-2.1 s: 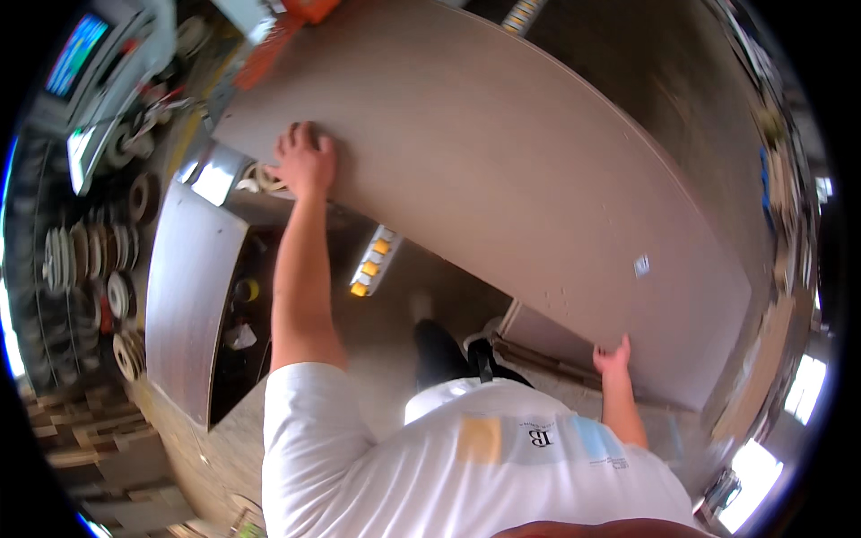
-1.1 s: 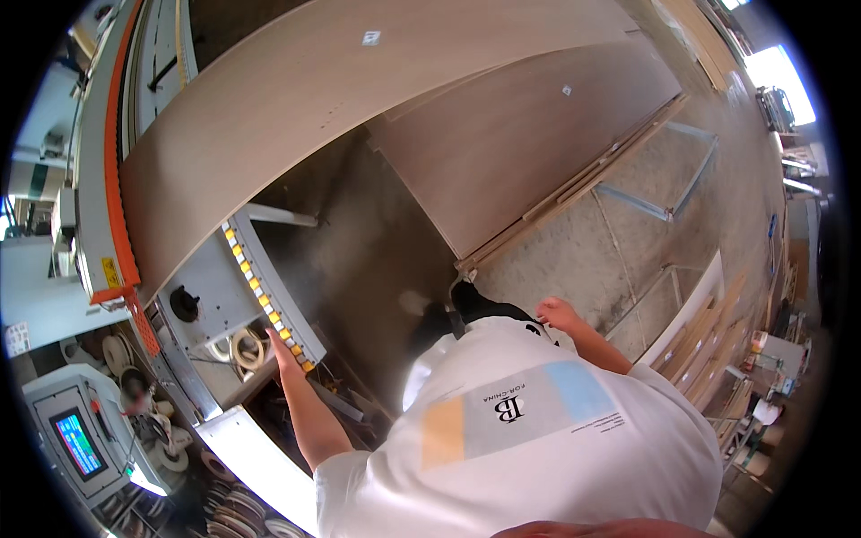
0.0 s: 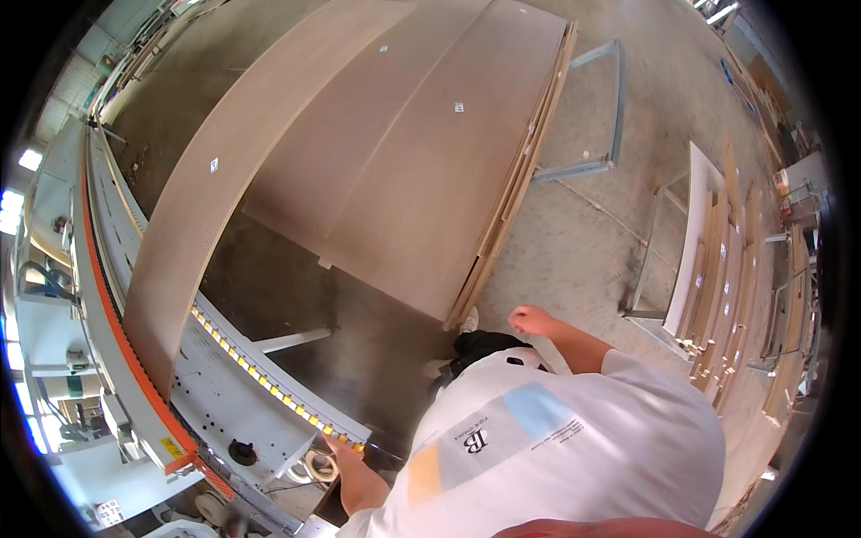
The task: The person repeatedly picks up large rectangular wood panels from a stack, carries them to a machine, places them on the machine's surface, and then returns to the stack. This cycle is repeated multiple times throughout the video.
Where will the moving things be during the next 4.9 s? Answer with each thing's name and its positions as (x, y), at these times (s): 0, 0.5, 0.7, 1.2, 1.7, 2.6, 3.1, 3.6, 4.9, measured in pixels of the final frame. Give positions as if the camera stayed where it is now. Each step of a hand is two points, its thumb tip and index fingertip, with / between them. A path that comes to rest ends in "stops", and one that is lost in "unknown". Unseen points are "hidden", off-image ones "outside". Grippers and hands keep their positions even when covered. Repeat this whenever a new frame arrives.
long brown wood panel: (444, 155) (444, 155) (444, 155) (444, 155) (422, 196) (441, 146) (422, 144) (370, 142) (352, 153)
left hand: (327, 434)/(329, 433) (325, 434)/(318, 437) (320, 392)/(311, 391) (395, 313)/(397, 321) (399, 302)/(410, 309) (382, 311)/(376, 287) (383, 316)/(374, 294) (326, 282)/(328, 282) (350, 311)/(354, 316)
right hand: (513, 322)/(514, 322) (510, 307)/(511, 311) (518, 316)/(519, 318) (467, 321)/(469, 327) (455, 311)/(460, 320) (468, 303)/(475, 312) (403, 292)/(420, 298) (309, 278)/(318, 266) (506, 313)/(509, 318)

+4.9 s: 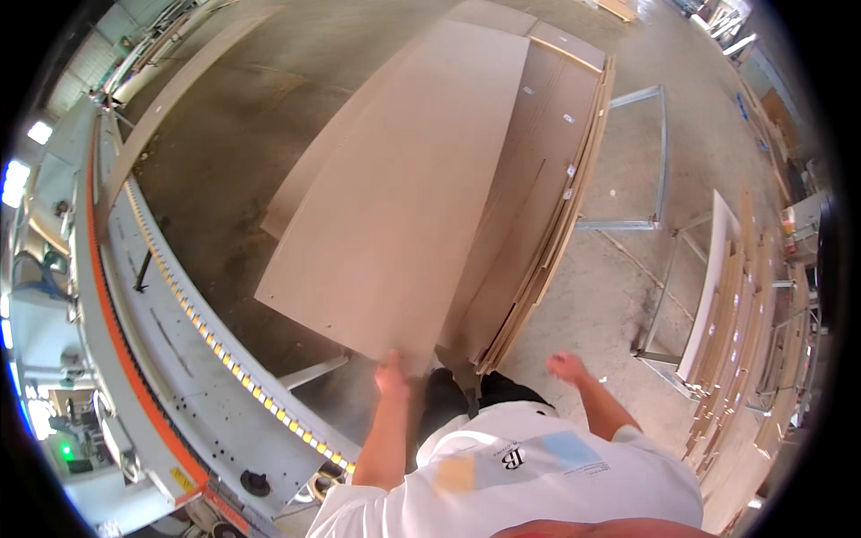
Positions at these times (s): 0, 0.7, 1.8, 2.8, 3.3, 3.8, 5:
long brown wood panel: (410, 182) (408, 356) (386, 433) (382, 398) (380, 405) (370, 439) (337, 450)
left hand: (394, 352)/(395, 356) (407, 513)/(412, 512) outside (389, 521)/(366, 533) (377, 523)/(355, 531) (357, 534)/(338, 537) (328, 535)/(314, 537)
right hand: (548, 363)/(549, 367) (503, 309)/(501, 315) (480, 393)/(484, 392) (519, 265)/(512, 276) (543, 280)/(532, 290) (553, 325)/(537, 335) (513, 334)/(505, 345)

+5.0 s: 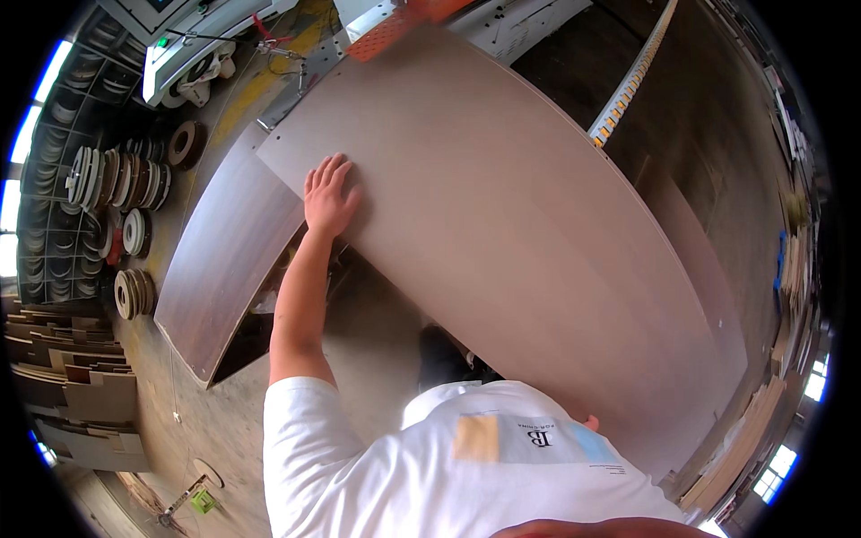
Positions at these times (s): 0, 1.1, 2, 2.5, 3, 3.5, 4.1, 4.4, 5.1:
long brown wood panel: (518, 235) (607, 183) (722, 129) stops
left hand: (355, 187)/(347, 163) (441, 99)/(436, 82) (507, 282)/(503, 277) (505, 286)/(502, 280) (488, 420)/(484, 413) (580, 486)/(581, 485) (613, 510)/(629, 504) (627, 509)/(640, 500) (645, 518)/(651, 510)
right hand: (594, 411)/(580, 402) (568, 377)/(568, 374) (504, 418)/(499, 416) (497, 447)/(492, 446) (492, 491)/(488, 487) (502, 515)/(498, 510) outside outside (614, 537)/(609, 537)

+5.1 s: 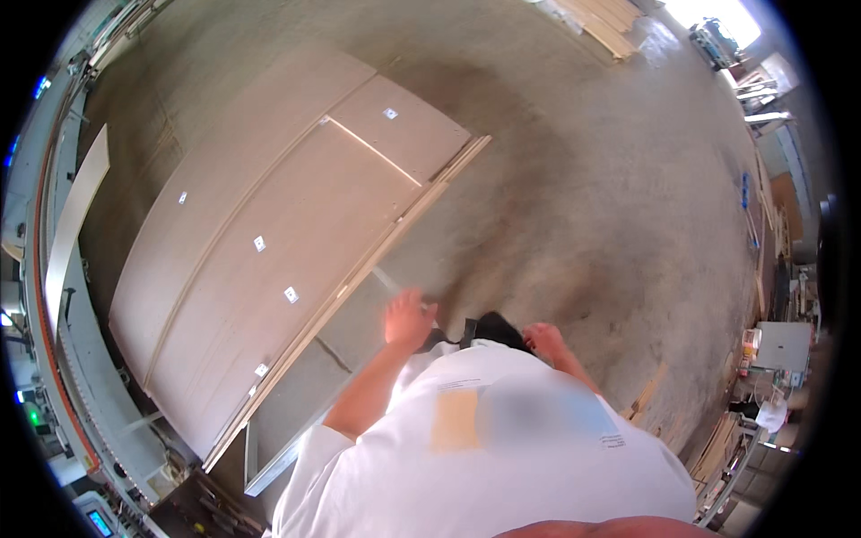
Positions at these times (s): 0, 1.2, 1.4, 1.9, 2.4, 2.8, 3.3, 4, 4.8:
small wood panel with drilled holes: (397, 126) (404, 136) (398, 126) (389, 120) (384, 201) (296, 410) outside outside outside
left hand: (432, 311)/(417, 294) (417, 329)/(401, 321) (419, 327)/(403, 320) (412, 317)/(402, 315) (476, 372)/(462, 372) (402, 484)/(382, 465) outside outside outside
right hand: (526, 332)/(526, 339) (458, 139)/(469, 145) (459, 135)/(468, 146) (439, 122)/(435, 129) (429, 182)/(424, 180) (352, 416)/(345, 409) outside outside outside

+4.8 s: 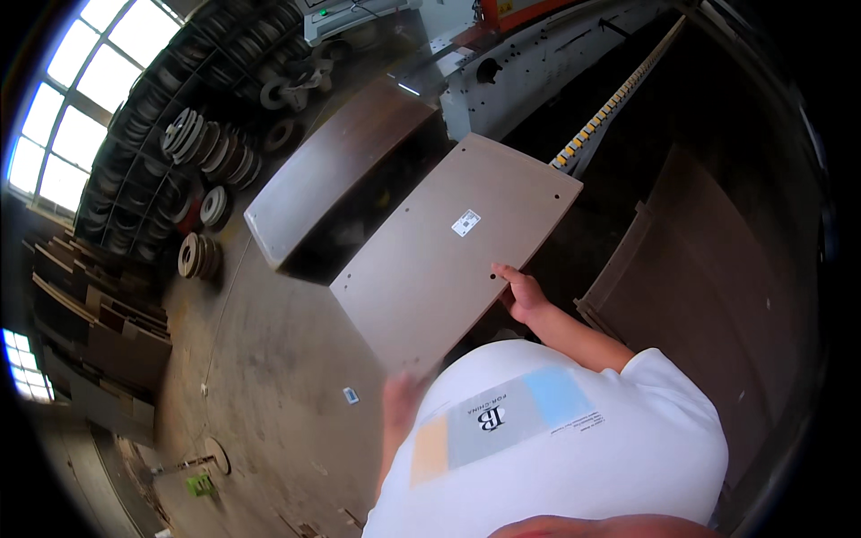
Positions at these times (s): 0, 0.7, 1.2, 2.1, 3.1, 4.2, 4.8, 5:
small wood panel with drilled holes: (451, 249) (425, 73) (454, 63) (658, 19) stops
small metal air blow gun: hidden hidden hidden hidden (509, 57) (604, 205) (596, 212) (591, 219)
left hand: (403, 378)/(405, 364) (397, 195)/(399, 194) (439, 156)/(442, 164) (409, 81)/(409, 82) (509, 69)/(515, 70) (597, 204)/(601, 198) (589, 213)/(594, 208) (585, 219)/(589, 214)
right hand: (498, 271)/(493, 267) (478, 133)/(478, 136) (471, 143)/(475, 150) (505, 127)/(507, 129) (525, 272)/(529, 274) (523, 326)/(523, 329) (504, 331)/(502, 334) (514, 327)/(512, 329)

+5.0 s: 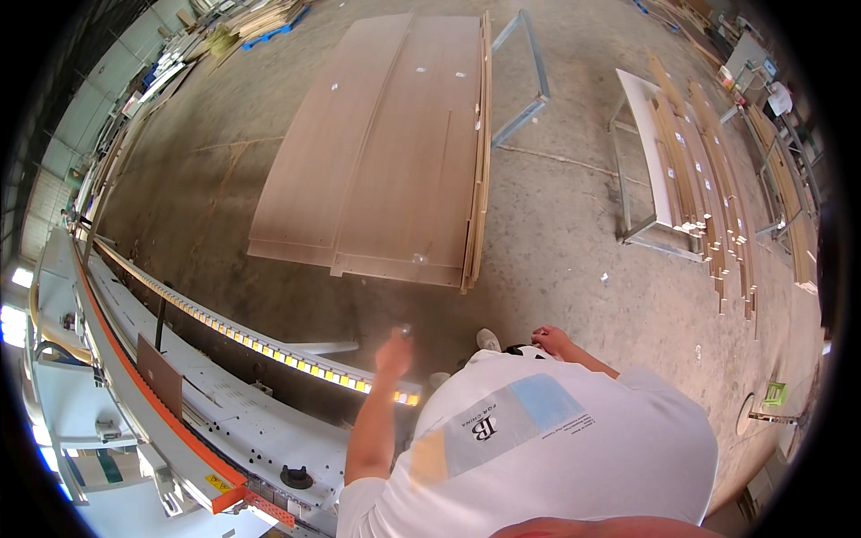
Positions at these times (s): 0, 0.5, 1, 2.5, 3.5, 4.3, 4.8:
small metal air blow gun: (405, 331) (407, 329) (393, 334) (398, 495) hidden hidden hidden
left hand: (410, 338)/(399, 335) (413, 337)/(401, 335) (401, 336)/(388, 337) (405, 498)/(393, 497) outside (402, 319)/(403, 317) (354, 275)/(353, 276)
right hand: (533, 339)/(534, 338) (542, 341)/(543, 341) (539, 336)/(538, 335) (445, 305)/(450, 313) (485, 338)/(488, 339) (524, 278)/(524, 283) (559, 321)/(558, 324)

